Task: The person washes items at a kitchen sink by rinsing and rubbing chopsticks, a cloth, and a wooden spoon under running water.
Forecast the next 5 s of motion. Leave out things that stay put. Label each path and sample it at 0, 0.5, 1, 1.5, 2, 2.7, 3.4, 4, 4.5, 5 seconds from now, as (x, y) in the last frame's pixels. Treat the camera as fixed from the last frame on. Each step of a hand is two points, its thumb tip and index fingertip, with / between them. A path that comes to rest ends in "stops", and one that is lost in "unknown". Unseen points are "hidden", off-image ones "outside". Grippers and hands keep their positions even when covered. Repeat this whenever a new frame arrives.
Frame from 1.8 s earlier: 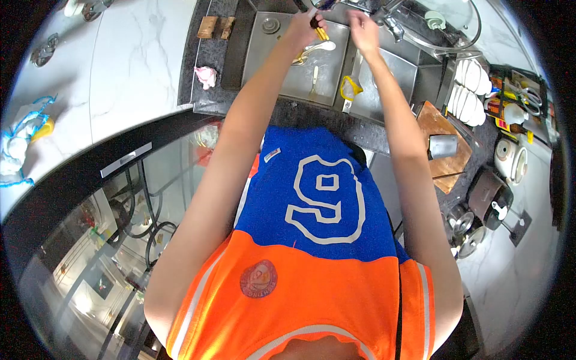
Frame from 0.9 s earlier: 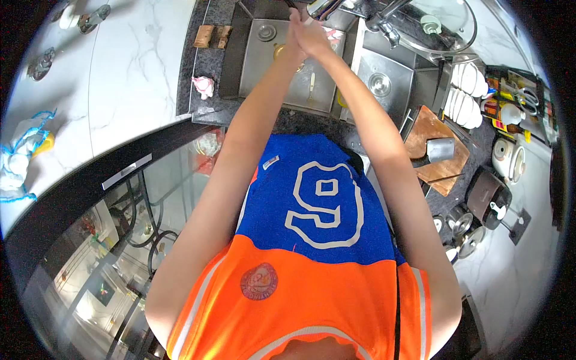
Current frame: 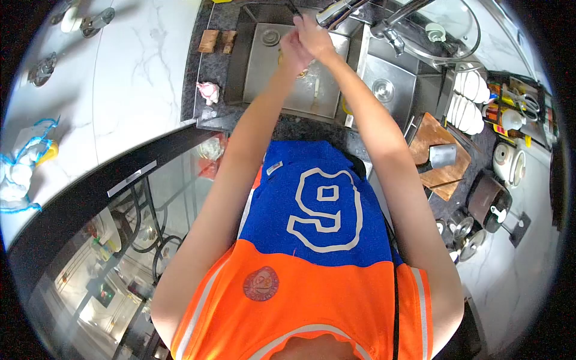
black chopsticks with gold ends: (309, 33) (314, 33) (311, 35) (315, 37) (319, 39) (312, 49) (261, 58) (251, 84) (254, 77) (269, 32)
pink and white dishcloth: (209, 92) (209, 92) (209, 92) (209, 92) (209, 92) (209, 92) (209, 92) (206, 93) (219, 61) (262, 54)
left hand: (291, 30)/(310, 27) (310, 20)/(318, 16) (304, 18)/(321, 18) (287, 21)/(308, 19) (306, 24)/(321, 26) (298, 30)/(305, 30) (271, 59)/(281, 59) (258, 88)/(263, 89) (260, 74)/(272, 74) (272, 36)/(280, 38)
right hand: (295, 21)/(301, 18) (308, 17)/(312, 13) (301, 19)/(313, 26) (282, 38)/(291, 30) (319, 24)/(321, 21) (395, 42)/(390, 43) (270, 68)/(280, 67) (212, 108)/(200, 93) (210, 65)/(212, 62) (251, 55)/(258, 38)

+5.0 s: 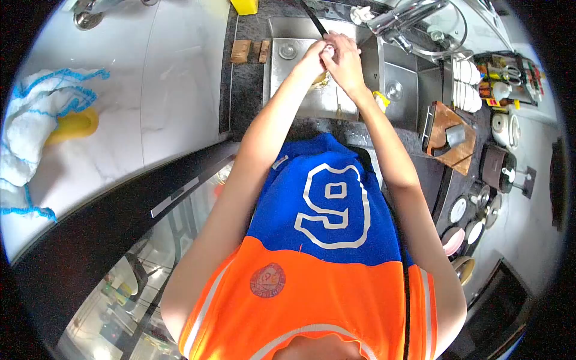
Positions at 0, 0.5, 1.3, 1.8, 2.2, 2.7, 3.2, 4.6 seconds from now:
black chopsticks with gold ends: (325, 35) (333, 48) (337, 46) (330, 42) (337, 40) (334, 44) (328, 46) (305, 39)
pink and white dishcloth: (330, 52) (349, 52) (341, 58) (336, 46) (345, 48) (343, 55) (344, 54) (344, 61)
left hand: (328, 39)/(336, 40) (337, 42)/(343, 43) (341, 46)/(353, 49) (342, 35)/(353, 38) (339, 37)/(352, 39) (337, 42)/(347, 43) (350, 54)/(349, 51) (312, 38)/(316, 48)
right hand: (325, 52)/(329, 38) (349, 58)/(349, 46) (335, 45)/(341, 46) (334, 60)/(342, 35) (338, 52)/(344, 38) (339, 54)/(343, 52) (346, 43)/(345, 46) (371, 48)/(359, 46)

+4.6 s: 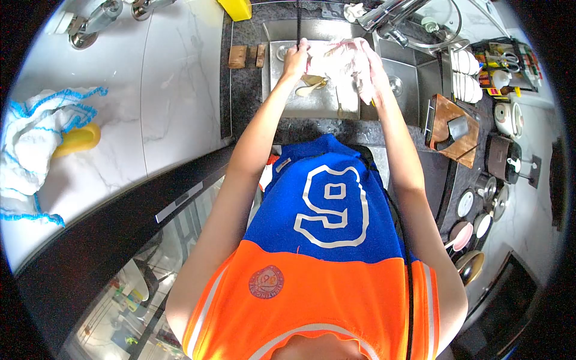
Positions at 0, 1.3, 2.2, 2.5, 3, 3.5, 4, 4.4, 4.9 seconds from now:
black chopsticks with gold ends: (299, 41) hidden (323, 63) (320, 58) (311, 52) (315, 58) (292, 61) (322, 45) (338, 65)
pink and white dishcloth: (339, 61) (325, 49) (328, 28) (320, 29) (316, 30) (306, 37) (321, 33) (327, 33) (330, 45)
left hand: (306, 40)/(311, 50) (332, 56)/(332, 62) (322, 66)/(324, 79) (321, 57)/(326, 69) (313, 55)/(318, 66) (315, 63)/(319, 75) (293, 68)/(296, 82) (325, 46)/(327, 60) (344, 59)/(347, 72)
right hand: (363, 46)/(352, 44) (333, 38)/(325, 37) (337, 8)/(321, 12) (350, 3)/(326, 4) (324, 11)/(312, 13) (344, 17)/(343, 22) (343, 21)/(324, 17) (328, 29)/(324, 26) (332, 26)/(324, 30)

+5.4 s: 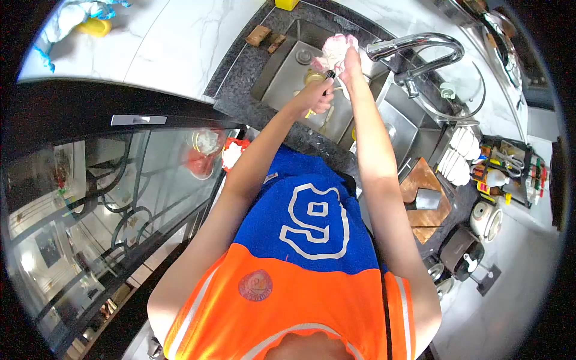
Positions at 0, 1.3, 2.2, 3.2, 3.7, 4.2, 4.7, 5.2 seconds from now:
black chopsticks with gold ends: (329, 77) (304, 65) (290, 51) hidden hidden hidden hidden (334, 55)
pink and white dishcloth: (335, 52) (302, 40) (250, 34) (263, 33) (270, 56) (281, 70) (296, 74) (292, 69)
left hand: (332, 81)/(329, 93) (306, 72)/(300, 83) (290, 54)/(287, 65) (277, 50)/(286, 60) (313, 24)/(322, 30) (330, 27)/(334, 37) (337, 27)/(336, 37) (339, 25)/(342, 33)
right hand: (348, 38)/(333, 38) (339, 35)/(324, 33) (306, 32)/(293, 32) (309, 32)/(303, 30) (304, 50)/(294, 52) (310, 63)/(300, 71) (317, 69)/(317, 72) (318, 68)/(317, 76)

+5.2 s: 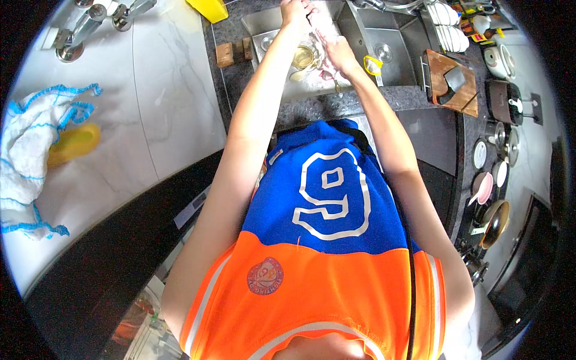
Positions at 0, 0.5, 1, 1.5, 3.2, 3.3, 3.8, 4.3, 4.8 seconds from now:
black chopsticks with gold ends: (311, 18) (317, 24) (324, 23) (318, 13) (257, 82) (250, 76) (281, 38) (292, 47) (296, 61)
pink and white dishcloth: (324, 44) (332, 52) (342, 56) (345, 43) (212, 124) stops
chrome faucet handle: (375, 4) (375, 4) (375, 4) (375, 4) hidden hidden outside (346, 0) outside
left hand: outside outside outside outside/(312, 1) (223, 50)/(236, 59) (225, 51)/(237, 60) (282, 29)/(287, 28) (294, 40)/(302, 40) (299, 56)/(305, 54)
right hand: (319, 35)/(320, 43) (331, 42)/(327, 53) (332, 33)/(324, 37) (327, 22)/(327, 18) (252, 65)/(251, 68) (256, 58)/(256, 61) outside (339, 4)/(335, 8) (319, 7)/(314, 12)

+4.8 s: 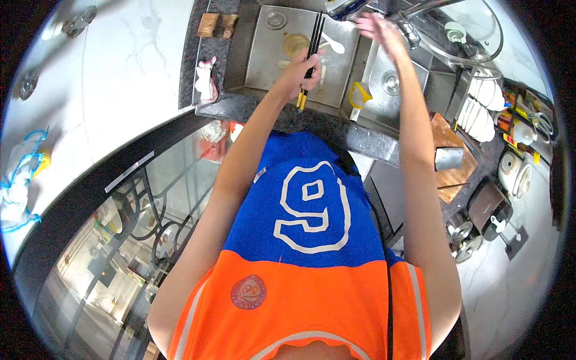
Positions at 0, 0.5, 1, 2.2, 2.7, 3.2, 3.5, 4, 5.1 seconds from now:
black chopsticks with gold ends: (311, 59) (320, 61) (319, 54) (327, 47) (317, 27) (295, 37) (300, 34) (322, 41) (337, 33)
left hand: (317, 56)/(325, 57) (324, 57)/(329, 63) (324, 53)/(327, 62) (328, 55)/(331, 64) (316, 60)/(324, 62) (284, 20)/(306, 14) (289, 19)/(312, 16) (319, 23)/(328, 28) (332, 13)/(337, 18)
right hand: (371, 19)/(364, 20) (324, 18)/(315, 17) (327, 12)/(320, 18) (336, 13)/(331, 18) (312, 15)/(307, 31) (294, 26)/(303, 18) (300, 25)/(312, 17) (340, 32)/(336, 30) (336, 14)/(332, 21)

